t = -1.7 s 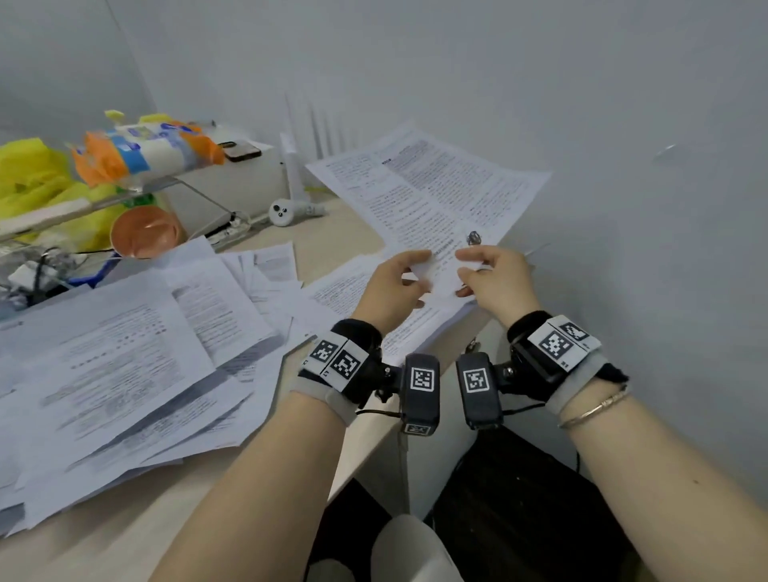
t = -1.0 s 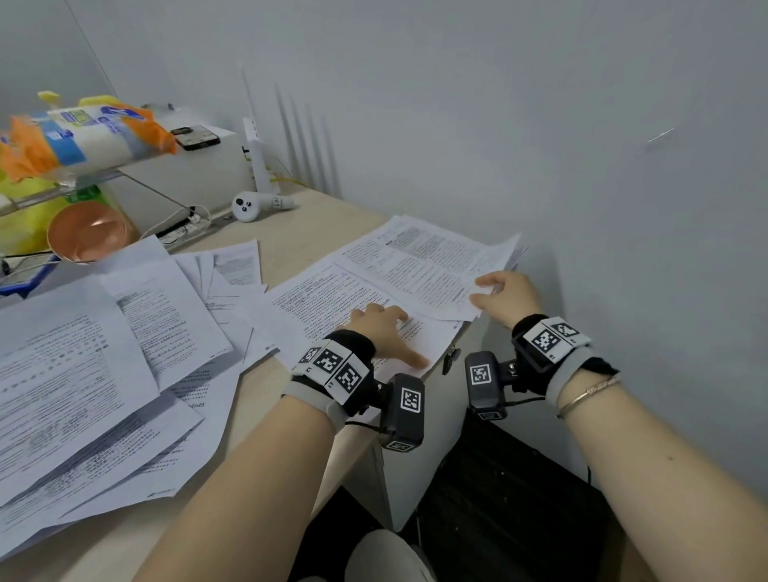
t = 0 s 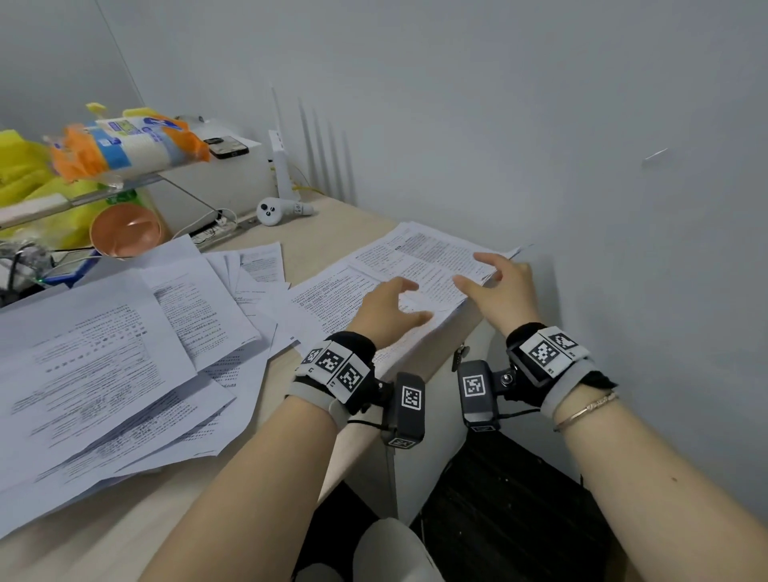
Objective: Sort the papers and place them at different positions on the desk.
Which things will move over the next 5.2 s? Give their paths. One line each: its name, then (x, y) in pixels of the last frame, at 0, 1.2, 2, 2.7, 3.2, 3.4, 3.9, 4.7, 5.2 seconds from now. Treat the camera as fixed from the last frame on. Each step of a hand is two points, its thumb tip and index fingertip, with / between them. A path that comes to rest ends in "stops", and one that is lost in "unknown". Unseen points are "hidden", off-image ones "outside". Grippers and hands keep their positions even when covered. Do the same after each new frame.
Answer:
printed sheet with table and large text: (84, 366) (84, 366) (130, 346) (67, 331) (77, 338) (72, 302) (35, 320) outside outside
left hand: (431, 312)/(416, 284) (95, 400)/(85, 388) (75, 391)/(104, 408) outside outside outside outside outside unknown
right hand: (457, 274)/(473, 254) (160, 383)/(172, 372) (102, 413)/(116, 413) (60, 348)/(77, 294) (86, 290)/(94, 296) (125, 283)/(112, 292) (68, 336)/(52, 315) outside outside

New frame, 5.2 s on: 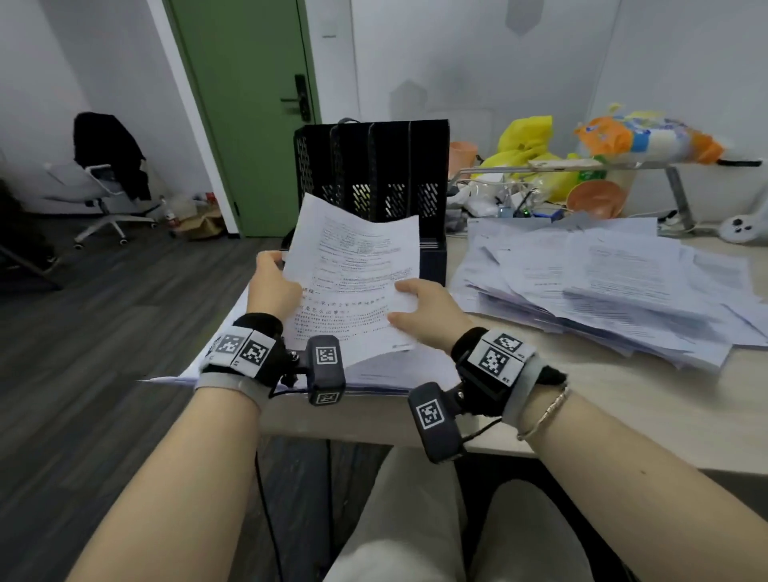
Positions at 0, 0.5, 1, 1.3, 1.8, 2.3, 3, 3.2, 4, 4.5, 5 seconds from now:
printed sheet with table and large text: (352, 282) (273, 300) (262, 337) (273, 336) (276, 330) stops
printed sheet with table and large text: hidden hidden hidden hidden hidden hidden (541, 274) (540, 277) (528, 209) (547, 216) (608, 220)
left hand: (294, 279)/(279, 253) (195, 312)/(220, 294) (203, 336)/(204, 328) (239, 319)/(237, 306) (253, 286)/(253, 272) (419, 235)/(421, 231) (542, 285)/(536, 297) (547, 278)/(541, 316) (464, 206)/(481, 182) (520, 149)/(507, 98) (538, 219)/(507, 213)
right hand: (389, 311)/(398, 280) (295, 337)/(305, 311) (281, 380)/(296, 352) (273, 389)/(300, 343) (303, 314)/(321, 293) (484, 260)/(485, 250) (547, 329)/(546, 310) (554, 323)/(544, 308) (602, 221)/(619, 165) (661, 177)/(658, 194) (727, 221)/(709, 232)

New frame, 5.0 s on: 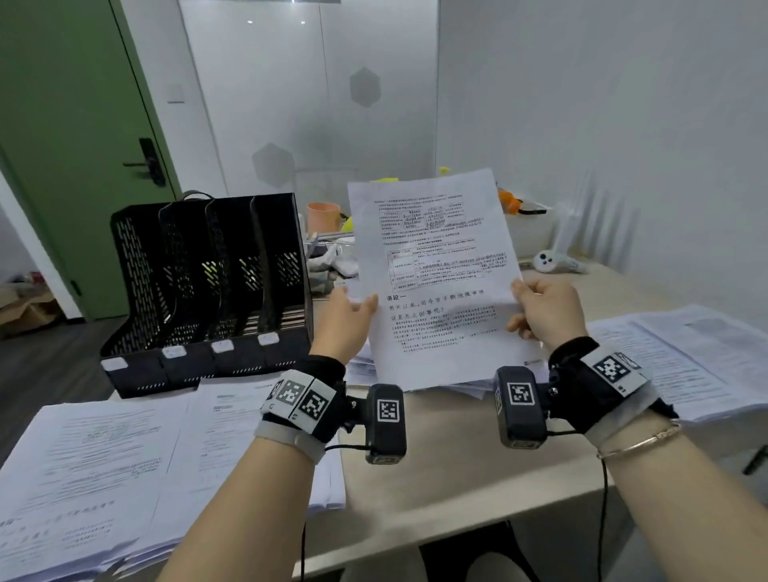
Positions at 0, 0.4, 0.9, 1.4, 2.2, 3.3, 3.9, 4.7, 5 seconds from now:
printed sheet with table and large text: (440, 278) (375, 287) (198, 345) (70, 424) (87, 480) (115, 466) stops
printed sheet with dense paragraphs: (463, 312) (463, 312) (463, 312) (463, 312) (463, 312) (463, 312) (463, 312) (472, 335) (456, 302)
left hand: (374, 293)/(349, 287) (295, 313)/(305, 310) (72, 381)/(81, 359) outside (29, 510)/(29, 521) (318, 320)/(322, 323) (406, 311)/(401, 310) (437, 372)/(432, 376) (412, 331)/(417, 337)
right hand: (515, 279)/(507, 287) (437, 302)/(438, 308) (268, 346)/(257, 340) (132, 435)/(134, 367) (88, 546)/(121, 500) (374, 341)/(376, 331) (461, 367)/(462, 366) (461, 400)/(467, 367) (487, 366)/(492, 341)

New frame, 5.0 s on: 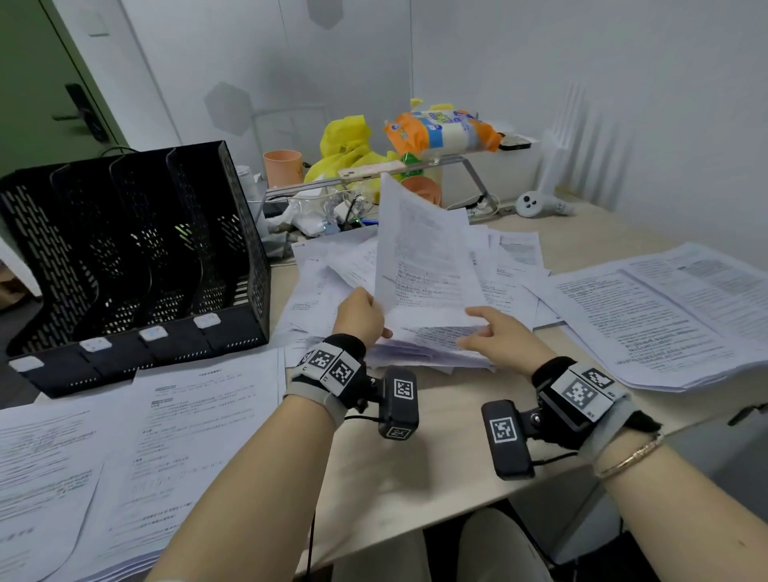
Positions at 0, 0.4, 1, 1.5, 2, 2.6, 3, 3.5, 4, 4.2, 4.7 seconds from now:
printed sheet with dense paragraphs: (426, 262) (455, 217) (616, 224) (677, 305) (690, 319) (678, 352) stops
printed sheet with dense paragraphs: hidden hidden (479, 310) (479, 310) (479, 310) (479, 310) (464, 332) (466, 332) (451, 277) (479, 231) (589, 205)
left hand: (372, 302)/(376, 309) (395, 282)/(396, 287) (556, 294)/(560, 277) (639, 347)/(624, 329) (644, 344)/(601, 319) (441, 304)/(450, 303) (399, 370)/(395, 367) (398, 366)/(382, 360) (388, 342)/(392, 348) (404, 308)/(405, 316) (527, 308)/(523, 309)
right hand: (455, 338)/(462, 307) (454, 308)/(458, 276) (647, 286)/(644, 262) (711, 350)/(704, 344) (701, 343)/(702, 337) (538, 325)/(535, 323) (496, 365)/(518, 376) (509, 384)/(504, 377) (524, 303)/(517, 289) (555, 289)/(567, 257) (641, 288)/(649, 262)

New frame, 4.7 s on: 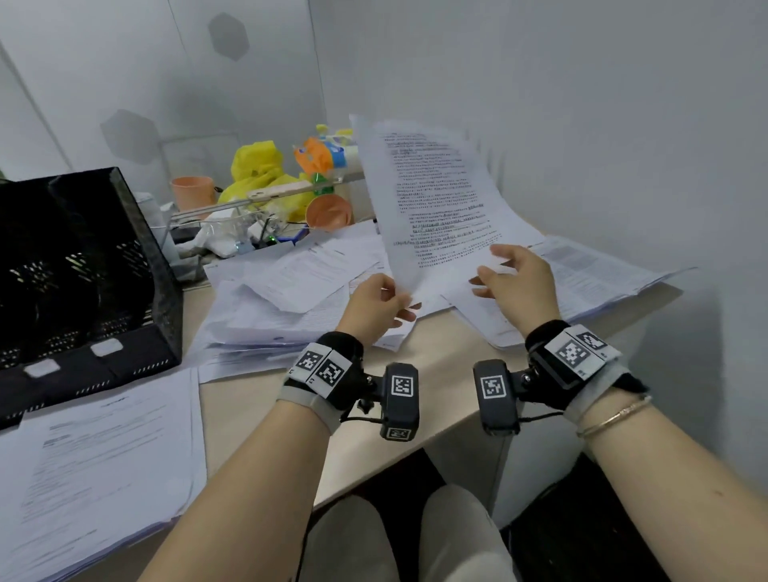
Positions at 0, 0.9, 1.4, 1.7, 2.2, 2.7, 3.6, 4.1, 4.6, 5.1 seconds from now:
printed sheet with dense paragraphs: (438, 204) (515, 291) (506, 294) (488, 297) stops
printed worksheet with sparse text: (312, 270) (312, 270) (312, 270) (312, 270) (312, 270) (308, 276) (320, 281) (311, 227) (231, 264) (39, 386)
left hand: (404, 293)/(400, 293) (500, 329)/(496, 316) (494, 320)/(476, 306) (460, 290)/(454, 278) (318, 283)/(306, 273) (291, 310)/(288, 311) (303, 288)/(306, 276) (258, 314)/(260, 281) (152, 350)/(170, 304) outside
right hand: (485, 265)/(490, 245) (588, 318)/(595, 291) (534, 331)/(533, 312) (505, 295)/(503, 275) (383, 301)/(378, 290) (342, 361)/(340, 336) (382, 319)/(354, 305) (394, 289)/(374, 264) (325, 306)/(308, 278) (178, 392)/(171, 362)

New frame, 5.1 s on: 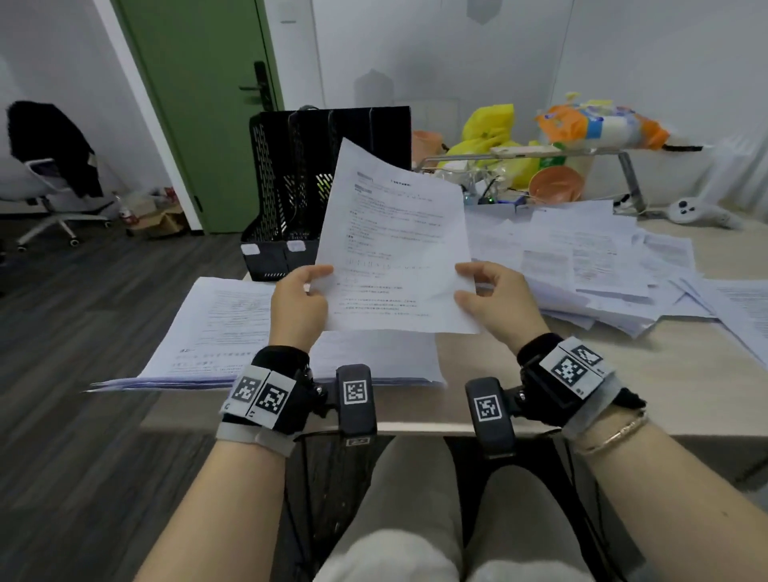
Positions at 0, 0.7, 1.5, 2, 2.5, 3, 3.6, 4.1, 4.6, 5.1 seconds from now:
printed worksheet with sparse text: (394, 246) (363, 333) (386, 305) (386, 305) (386, 305) (386, 305) (386, 305) (386, 305) hidden hidden
printed sheet with dense text and round logo: (540, 264) (540, 264) (540, 264) (521, 265) (522, 295) (503, 241) (676, 183) outside outside outside
left hand: (308, 297)/(330, 265) (332, 344)/(333, 326) (401, 291)/(387, 280) (468, 254)/(465, 277) (477, 277)/(481, 317) (459, 273)/(468, 277) (644, 251)/(648, 240) outside outside outside
right hand: (456, 290)/(454, 266) (412, 367)/(416, 338) (459, 303)/(462, 279) (520, 305)/(545, 320) (537, 347)/(550, 364) (552, 305)/(547, 271) (696, 265)/(701, 244) outside outside outside

